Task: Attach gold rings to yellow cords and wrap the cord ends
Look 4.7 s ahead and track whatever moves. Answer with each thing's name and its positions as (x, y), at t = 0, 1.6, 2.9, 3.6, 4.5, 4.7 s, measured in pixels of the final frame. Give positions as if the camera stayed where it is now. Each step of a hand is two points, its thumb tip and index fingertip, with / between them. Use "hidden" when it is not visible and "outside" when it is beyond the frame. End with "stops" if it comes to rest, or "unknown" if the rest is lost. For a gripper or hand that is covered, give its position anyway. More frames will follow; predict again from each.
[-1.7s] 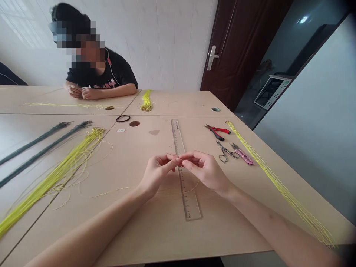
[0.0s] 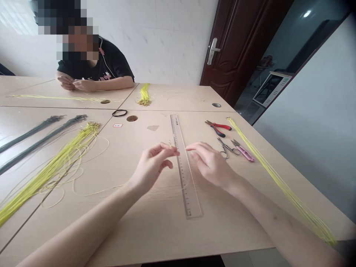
clear plastic ruler: (184, 165) hidden (203, 122) (204, 119) (241, 162) (238, 165)
yellow cord with gold ring: (114, 188) (87, 204) (124, 194) (125, 195) (123, 189) (124, 186)
left hand: (173, 148)/(173, 152) (170, 146)/(166, 156) (192, 175)/(188, 183) (191, 169)/(189, 179) (180, 164)/(182, 172) (182, 168)/(184, 175)

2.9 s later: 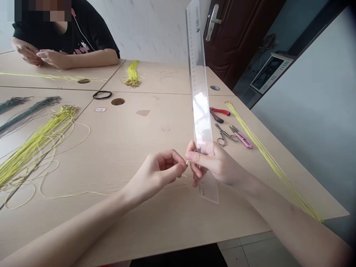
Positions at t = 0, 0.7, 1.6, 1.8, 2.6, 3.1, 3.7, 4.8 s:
clear plastic ruler: (201, 104) (203, 100) (243, 150) (236, 154) stops
yellow cord with gold ring: (103, 194) (103, 194) (95, 190) (95, 188) (96, 186) stops
left hand: (188, 166)/(184, 175) (186, 159)/(184, 170) (174, 155)/(176, 164) (176, 160)/(178, 169) (181, 166)/(183, 175) (181, 168)/(184, 177) (182, 167)/(183, 176) (182, 166)/(184, 174)
right hand: (184, 154)/(191, 163) (185, 153)/(186, 159) (210, 155)/(216, 146) (212, 155)/(215, 150) (213, 158)/(218, 156) (215, 158)/(220, 156) stops

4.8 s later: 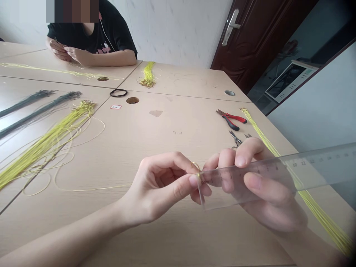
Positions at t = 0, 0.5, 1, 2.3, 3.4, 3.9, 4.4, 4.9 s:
clear plastic ruler: (280, 176) (282, 176) (282, 175) (266, 118) (192, 156) stops
yellow cord with gold ring: (114, 188) (114, 188) (114, 187) (103, 189) (114, 187) (118, 183) stops
left hand: (202, 177)/(207, 187) (201, 177)/(205, 188) (203, 178)/(205, 188) (181, 148)/(178, 160) (194, 174)/(189, 186) (197, 174)/(196, 187) (195, 179)/(195, 191) (194, 181)/(195, 195)
right hand: (246, 173)/(256, 173) (244, 172)/(255, 173) (244, 172)/(253, 171) (227, 143)/(219, 168) (200, 164)/(199, 168) (204, 176)/(209, 186) (208, 179)/(207, 183) (211, 172)/(208, 190)

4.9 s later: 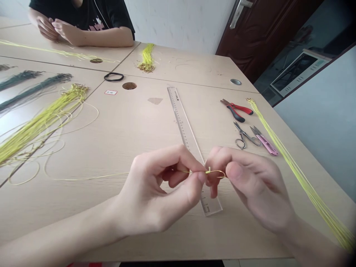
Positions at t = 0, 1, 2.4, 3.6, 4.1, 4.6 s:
left hand: (197, 175)/(198, 190) (203, 177)/(199, 190) (201, 180)/(197, 193) (200, 182)/(196, 197) (200, 176)/(198, 190) (200, 172)/(196, 186)
right hand: (219, 165)/(213, 185) (211, 171)/(227, 190) (212, 173)/(227, 192) (211, 175)/(227, 193) (220, 168)/(215, 186) (215, 171)/(209, 176)

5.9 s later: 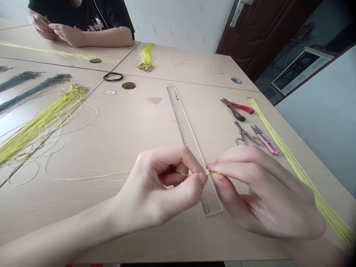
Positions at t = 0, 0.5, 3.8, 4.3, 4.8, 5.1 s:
right hand: (213, 176)/(207, 179) (215, 175)/(207, 179) (192, 118)/(193, 116) (173, 131)/(174, 128) (177, 131)/(173, 129) (178, 130)/(172, 129)

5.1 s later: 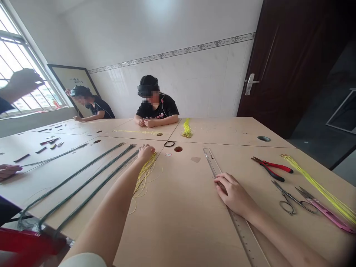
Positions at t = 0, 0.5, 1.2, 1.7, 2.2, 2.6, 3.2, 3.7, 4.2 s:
yellow cord with gold ring: hidden hidden (145, 156) (133, 133) (143, 106) (173, 198) (183, 195) stops
left hand: (155, 151)/(154, 149) (157, 152)/(155, 149) (149, 130)/(147, 129) (126, 69)/(122, 70) outside (234, 188)/(232, 192) (231, 196)/(230, 203) (234, 200)/(232, 206) (239, 203)/(240, 213)
right hand: (219, 186)/(214, 184) (219, 185)/(214, 184) (220, 185)/(214, 184) (213, 185)/(214, 183) (215, 189)/(215, 185) (238, 176)/(232, 176) (240, 199)/(233, 201) (239, 205)/(236, 210) (242, 201)/(240, 208)

